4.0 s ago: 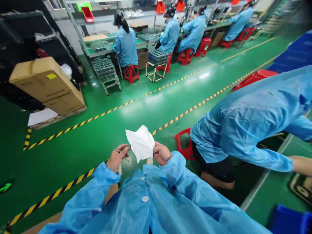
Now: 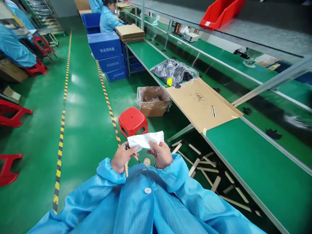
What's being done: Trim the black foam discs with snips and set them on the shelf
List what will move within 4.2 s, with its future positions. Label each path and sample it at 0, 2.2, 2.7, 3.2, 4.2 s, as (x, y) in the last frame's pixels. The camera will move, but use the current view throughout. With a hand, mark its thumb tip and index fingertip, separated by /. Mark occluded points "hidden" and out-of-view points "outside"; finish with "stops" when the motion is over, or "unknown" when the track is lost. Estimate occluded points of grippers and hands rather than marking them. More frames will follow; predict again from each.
white paper tissue: (146, 140) hidden hidden (157, 99) (155, 109)
small snips with cream handles: (127, 158) (114, 123) (118, 124) (123, 121) (135, 114)
left hand: (138, 148)/(138, 143) (121, 118)/(119, 119) (125, 119)/(123, 120) unknown

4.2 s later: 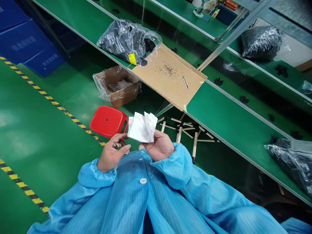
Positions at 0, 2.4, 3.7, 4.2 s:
white paper tissue: (142, 127) (122, 168) hidden hidden
small snips with cream handles: (117, 147) (84, 152) hidden hidden
left hand: (130, 146)/(129, 136) (96, 140)/(96, 136) unknown
right hand: (147, 127)/(145, 119) (129, 170)/(127, 145) unknown

